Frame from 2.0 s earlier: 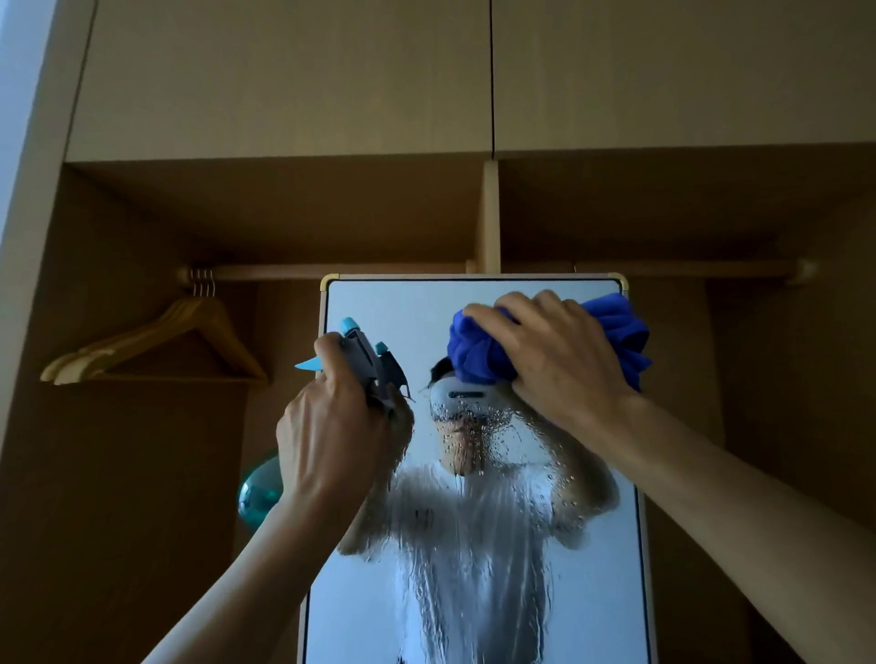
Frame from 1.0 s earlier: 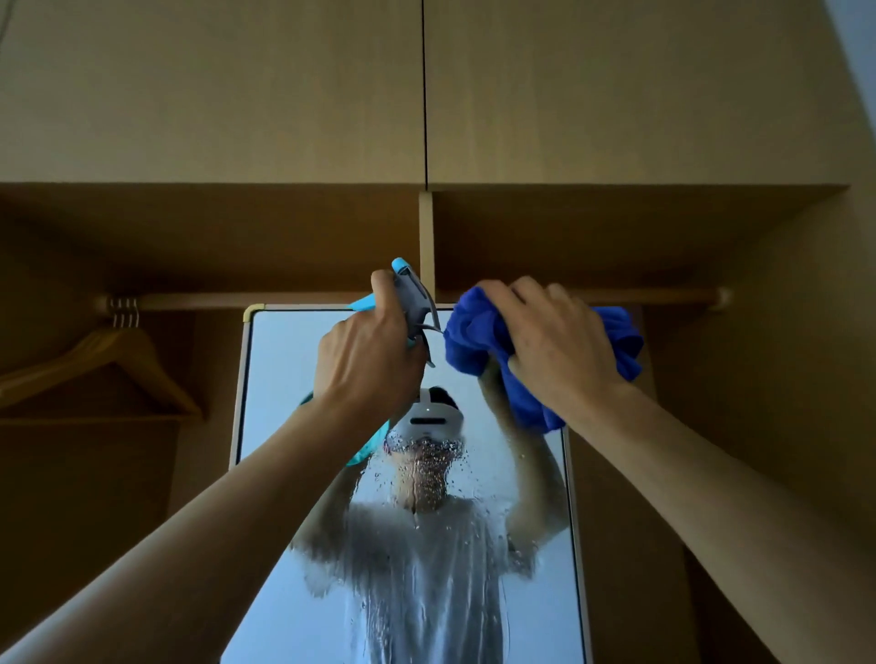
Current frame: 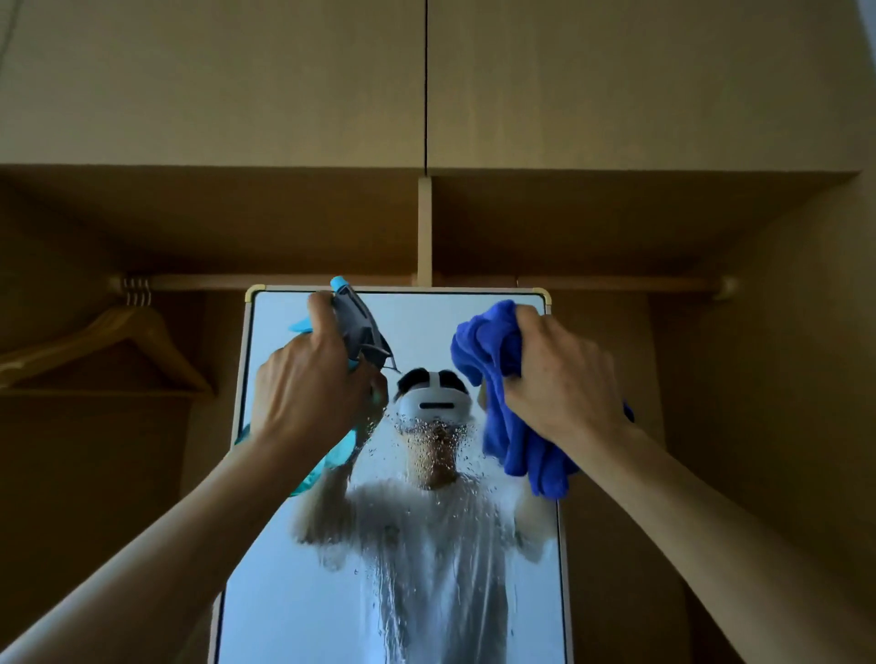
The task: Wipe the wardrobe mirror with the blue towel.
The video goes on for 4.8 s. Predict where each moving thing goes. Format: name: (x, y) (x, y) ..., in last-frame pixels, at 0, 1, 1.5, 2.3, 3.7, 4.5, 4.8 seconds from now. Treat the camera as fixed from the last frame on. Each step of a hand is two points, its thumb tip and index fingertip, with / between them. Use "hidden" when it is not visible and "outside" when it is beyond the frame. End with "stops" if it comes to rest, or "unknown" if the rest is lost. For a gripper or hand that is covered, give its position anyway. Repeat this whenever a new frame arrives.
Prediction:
blue towel: (523, 392) (464, 362) (320, 353) (371, 347) (324, 403) (400, 410) (491, 407)
teal spray bottle: (323, 386) (225, 410) (202, 420) (187, 428) (190, 456) (196, 495) (201, 497)
left hand: (367, 349)/(334, 304) (255, 371)/(218, 336) (247, 380)/(211, 340) (239, 382)/(199, 354) (222, 405)/(199, 368) (231, 437)/(202, 404) (230, 442)/(199, 407)
right hand: (501, 360)/(514, 318) (457, 329)/(474, 292) (300, 326)/(302, 282) (379, 318)/(393, 273) (302, 376)/(300, 323) (397, 373)/(412, 334) (493, 370)/(514, 340)

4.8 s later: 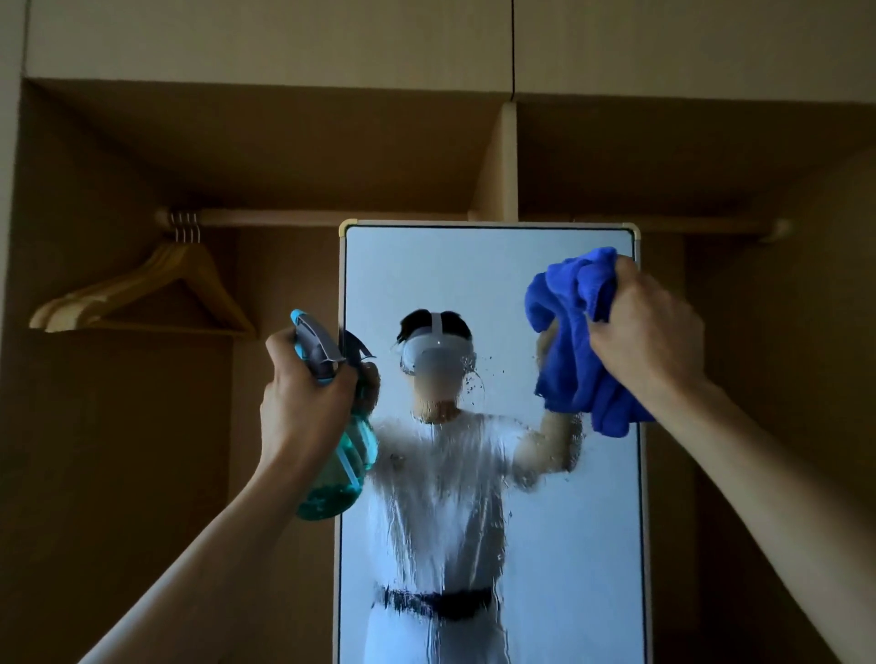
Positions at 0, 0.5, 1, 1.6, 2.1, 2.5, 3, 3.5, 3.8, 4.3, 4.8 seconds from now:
blue towel: (584, 338) (596, 354) (474, 366) (431, 337) (433, 345) (422, 351) (429, 387) (476, 308) (483, 382) (520, 303) (529, 381)
teal spray bottle: (326, 418) (324, 424) (321, 433) (309, 446) (310, 448) (305, 451) (317, 456) (332, 451) (337, 451) (341, 453) (346, 465)
left hand: (347, 368)/(312, 335) (344, 371)/(313, 339) (336, 380)/(308, 343) (338, 385)/(309, 356) (331, 392)/(309, 365) (329, 397)/(307, 369) (333, 403)/(312, 372) (354, 402)/(323, 370) (357, 404)/(326, 371) (360, 410)/(328, 376) (369, 421)/(333, 386)
right hand: (590, 302)/(612, 274) (601, 323)/(623, 289) (459, 341)/(447, 293) (391, 336)/(358, 302) (401, 360)/(358, 323) (390, 354)/(352, 314) (403, 390)/(358, 368) (445, 319)/(408, 280) (459, 385)/(415, 360) (487, 305)/(451, 268) (509, 388)/(460, 363)

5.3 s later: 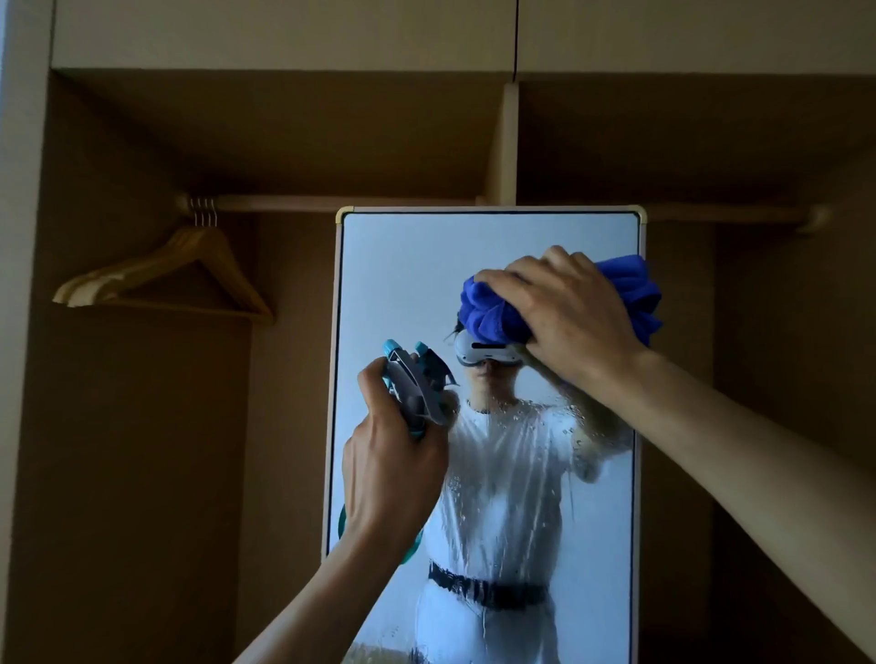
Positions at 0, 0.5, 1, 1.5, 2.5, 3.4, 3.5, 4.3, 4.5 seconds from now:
blue towel: (560, 304) (575, 353) (580, 352) (602, 325) (634, 379) (598, 384) (596, 385) (533, 386) (470, 379)
teal spray bottle: (391, 452) (447, 501) (478, 534) (482, 537) (486, 536) (360, 485) (332, 481) (313, 483) (316, 479)
left hand: (439, 399)/(403, 370) (484, 490)/(467, 419) (520, 521)/(491, 444) (525, 542)/(495, 463) (528, 537)/(497, 460) (406, 455)/(358, 412) (387, 444)/(333, 406) (367, 447)/(313, 408) (367, 446)/(312, 407)
right hand: (521, 319)/(490, 276) (537, 358)/(507, 313) (541, 360)/(512, 319) (561, 322)/(538, 280) (592, 379)/(567, 338) (615, 353)/(628, 318) (614, 353)/(629, 319) (537, 364)/(546, 321) (457, 370)/(455, 318)

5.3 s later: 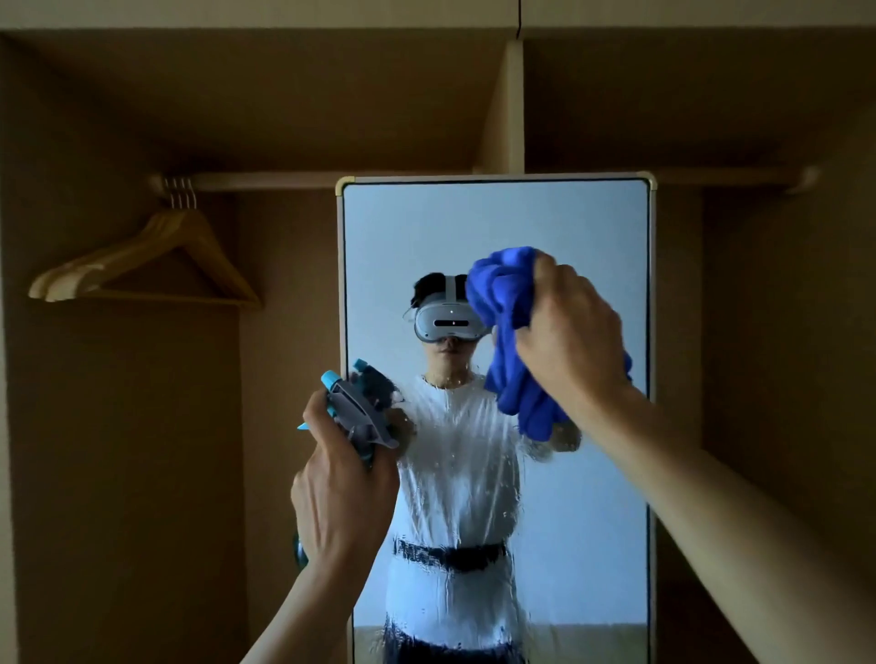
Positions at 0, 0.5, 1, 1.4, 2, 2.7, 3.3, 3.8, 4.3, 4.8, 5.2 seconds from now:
blue towel: (526, 340) (623, 336) (542, 337) (413, 364) (425, 340) (428, 435) (438, 405) (471, 369) (488, 436) (519, 360) (528, 445)
teal spray bottle: (341, 465) (343, 471) (341, 470) (337, 473) (323, 506) (323, 534) (332, 543) (336, 542) (345, 538) (352, 542) (357, 543)
left hand: (379, 441)/(333, 398) (386, 432)/(329, 405) (377, 436)/(327, 401) (370, 426)/(322, 403) (350, 458)/(315, 436) (347, 489)/(316, 454) (351, 506)/(322, 464) (365, 501)/(327, 467) (377, 489)/(336, 462) (377, 500)/(336, 464) (377, 503)/(338, 464)
right hand: (531, 308)/(537, 265) (652, 307)/(673, 277) (547, 308)/(560, 264) (407, 356)/(378, 314) (397, 343)/(354, 307) (397, 449)/(354, 409) (406, 424)/(368, 385) (437, 384)/(404, 337) (457, 447)/(416, 415) (485, 372)/(455, 325) (501, 455)/(458, 424)

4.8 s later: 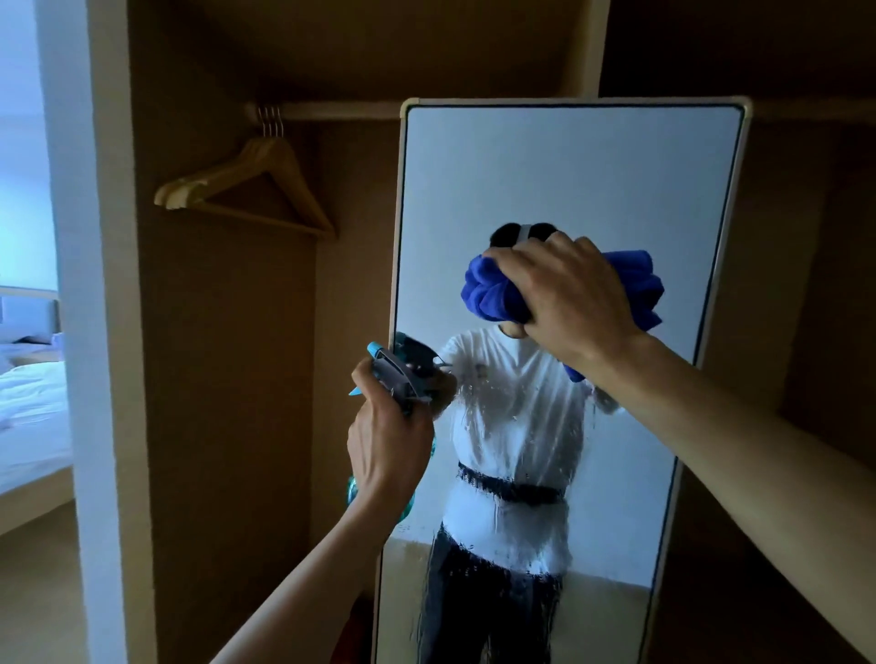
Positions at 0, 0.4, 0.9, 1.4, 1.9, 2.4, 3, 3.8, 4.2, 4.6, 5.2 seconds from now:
blue towel: (561, 296) (559, 378) (610, 292) (606, 371) (647, 306) (663, 322) (673, 383) (702, 388) (711, 353) (684, 402) (643, 391)
teal spray bottle: (387, 434) (391, 435) (395, 435) (416, 445) (510, 477) (536, 485) (565, 486) (564, 490) (563, 490) (555, 489) (412, 426)
left hand: (412, 405)/(380, 368) (412, 407)/(382, 370) (422, 406)/(385, 369) (442, 420)/(410, 376) (549, 454)/(512, 401) (576, 472)/(532, 403) (601, 471)/(567, 409) (595, 483)/(559, 415) (596, 479)/(563, 414) (586, 480)/(558, 416) (446, 400)/(408, 359)
right hand: (526, 305)/(501, 254) (532, 385)/(493, 350) (575, 300)/(545, 256) (578, 374)/(536, 337) (601, 326)/(575, 277) (618, 332)/(592, 283) (635, 394)/(603, 349) (658, 396)/(637, 341) (680, 345)/(650, 293) (660, 402)/(627, 347) (643, 367)/(639, 318)

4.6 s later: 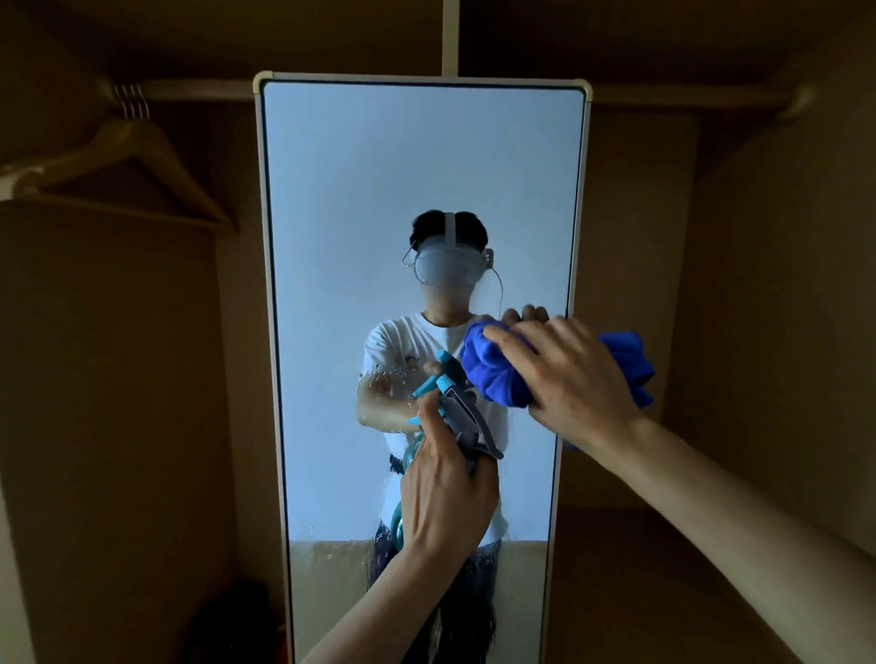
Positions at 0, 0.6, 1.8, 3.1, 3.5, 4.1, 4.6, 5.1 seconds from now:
blue towel: (556, 370) (519, 362) (511, 334) (425, 338) (529, 333) (473, 322) (338, 346) (357, 331)
teal spray bottle: (442, 465) (293, 420) (261, 408) (260, 420) (262, 421) (251, 423) (250, 432) (240, 480)
left hand: (473, 453)/(442, 395) (328, 390)/(283, 352) (296, 373)/(254, 349) (288, 381)/(248, 359) (295, 382)/(253, 361) (283, 385)/(250, 360) (266, 396)/(244, 370) (265, 444)/(244, 419)
right hand: (537, 371)/(503, 322) (518, 340)/(511, 293) (524, 307)/(546, 277) (441, 308)/(453, 278) (546, 309)/(569, 279) (475, 302)/(496, 260) (328, 333)/(314, 295) (338, 315)/(307, 282)

